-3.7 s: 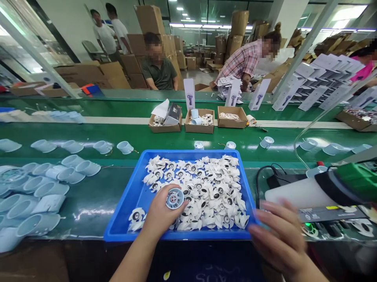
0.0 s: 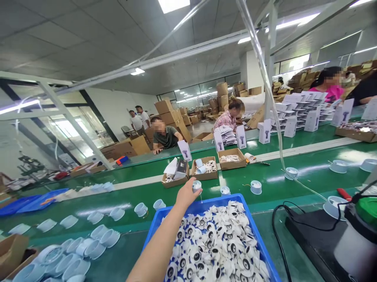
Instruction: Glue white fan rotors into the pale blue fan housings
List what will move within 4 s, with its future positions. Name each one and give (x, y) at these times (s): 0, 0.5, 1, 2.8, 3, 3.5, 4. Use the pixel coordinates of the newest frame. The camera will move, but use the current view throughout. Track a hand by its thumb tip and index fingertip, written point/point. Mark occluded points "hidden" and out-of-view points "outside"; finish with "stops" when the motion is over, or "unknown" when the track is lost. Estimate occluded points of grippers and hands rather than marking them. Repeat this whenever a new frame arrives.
white glue dispenser with green cap: (361, 235) hidden hidden (256, 252) stops
pale blue fan housing: (197, 186) (197, 200) stops
pale blue fan housing: (160, 205) (162, 205) (182, 266) (173, 262) (166, 263) outside outside
left hand: (200, 191)/(198, 185) (169, 195)/(166, 192) (187, 270)/(187, 240) (188, 262)/(180, 249) (185, 261)/(177, 248) outside/(189, 276) outside/(205, 277)

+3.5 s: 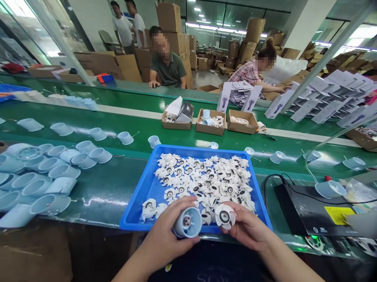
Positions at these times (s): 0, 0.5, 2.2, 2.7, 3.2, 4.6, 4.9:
white glue dispenser with green cap: (362, 224) (362, 224) (362, 224) (317, 220) (305, 219) (344, 216) (344, 216)
pale blue fan housing: (188, 222) (207, 229) (221, 142) (230, 144) stops
pale blue fan housing: (154, 142) (154, 142) (154, 142) (193, 122) (236, 229) (192, 192) (188, 194)
left hand: (194, 234)/(194, 206) (211, 245)/(211, 209) (210, 134)/(208, 131) (184, 132)/(177, 120) (228, 243)/(234, 210) (198, 199)/(191, 185) (194, 200)/(189, 185)
right hand: (227, 214)/(219, 213) (229, 223)/(221, 214) unknown

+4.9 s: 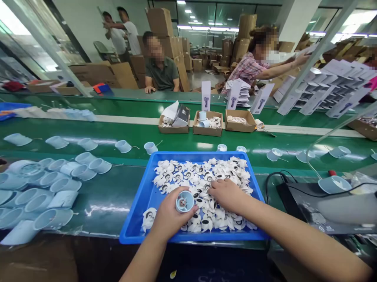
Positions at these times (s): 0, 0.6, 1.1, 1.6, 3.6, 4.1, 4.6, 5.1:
white glue dispenser with green cap: (350, 208) (350, 208) (350, 208) (350, 208) (350, 208) (359, 217) outside (365, 223)
pale blue fan housing: (184, 202) (185, 204) (185, 204) (184, 202) hidden (230, 148) stops
pale blue fan housing: (151, 147) (151, 147) (151, 147) (151, 147) (151, 147) (179, 134) (227, 224) (258, 264)
left hand: (193, 205)/(188, 190) (193, 210)/(190, 192) (195, 210)/(191, 192) (193, 207)/(189, 191) (214, 140)/(210, 136) (181, 138)/(178, 134) (219, 238)/(230, 210) outside/(267, 251)
right hand: (218, 194)/(212, 194) (212, 141)/(210, 125) (211, 191)/(208, 184) (205, 200)/(207, 197) unknown

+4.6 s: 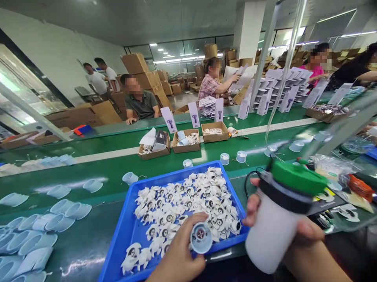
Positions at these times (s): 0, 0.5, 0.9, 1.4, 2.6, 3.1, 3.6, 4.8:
white glue dispenser with green cap: (280, 215) (253, 201) (266, 191) (322, 191) stops
pale blue fan housing: (201, 237) (231, 269) (226, 265) (179, 229) (185, 226) (188, 228) (189, 227) (215, 252)
left hand: (197, 255)/(204, 222) outside/(235, 254) outside/(232, 239) (182, 229)/(178, 215) (181, 238)/(179, 217) (181, 238)/(180, 218) (182, 238)/(180, 218) (208, 256)/(206, 232)
right hand: (294, 219)/(249, 181) (254, 219)/(225, 205) (274, 201)/(245, 183) (236, 209)/(228, 200) (223, 203)/(214, 202) (218, 225)/(215, 219) (226, 216)/(218, 219) (213, 245)/(207, 236)

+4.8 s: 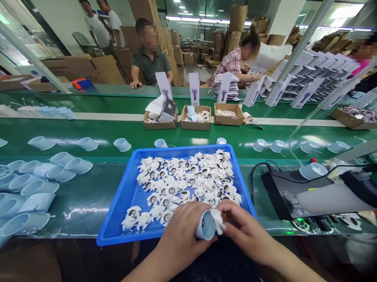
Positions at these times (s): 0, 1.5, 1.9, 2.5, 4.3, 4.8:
white glue dispenser with green cap: (342, 196) (342, 196) (342, 196) (342, 196) hidden (297, 183)
pale blue fan housing: (206, 225) (199, 130) (245, 196) (243, 186) (215, 216) (230, 241)
left hand: (211, 233)/(212, 211) (202, 133)/(203, 125) (235, 207)/(237, 169) (184, 189)/(187, 175) (216, 228)/(225, 201) (247, 254)/(240, 226)

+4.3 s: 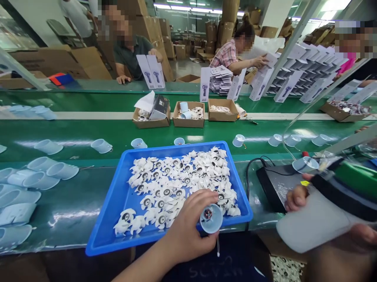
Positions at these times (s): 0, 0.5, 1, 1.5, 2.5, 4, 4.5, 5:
white glue dispenser with green cap: hidden (292, 182) (291, 173) (329, 191) (329, 191) (329, 191) (325, 190) (321, 188)
pale blue fan housing: (211, 218) (228, 242) (227, 231) (187, 199) (194, 210) (183, 150) (189, 142) (195, 135)
pale blue fan housing: (180, 142) (180, 142) (180, 142) (180, 142) (180, 142) (180, 142) (208, 138) (215, 200)
left hand: (212, 229)/(221, 202) (244, 255)/(236, 226) (235, 252)/(232, 215) (195, 205)/(190, 186) (196, 219)/(203, 196) (183, 159)/(182, 143) (207, 138)/(206, 134) (204, 207)/(218, 186)

